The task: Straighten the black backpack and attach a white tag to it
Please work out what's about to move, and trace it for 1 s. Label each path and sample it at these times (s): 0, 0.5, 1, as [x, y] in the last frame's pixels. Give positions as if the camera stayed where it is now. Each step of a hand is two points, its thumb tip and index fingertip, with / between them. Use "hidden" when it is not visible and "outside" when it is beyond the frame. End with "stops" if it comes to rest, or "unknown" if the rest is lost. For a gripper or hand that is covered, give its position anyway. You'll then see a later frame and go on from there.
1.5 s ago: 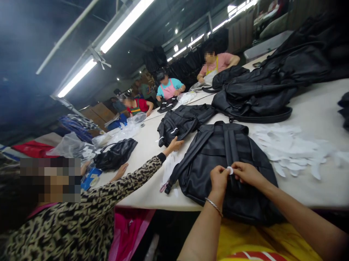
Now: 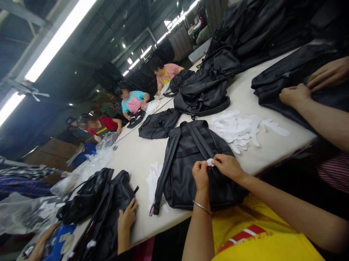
left hand: [205, 162]/[206, 165] [193, 171]/[193, 171] [218, 171]/[214, 170]
right hand: [212, 160]/[216, 164] [222, 169]/[221, 160] [215, 163]/[218, 166]

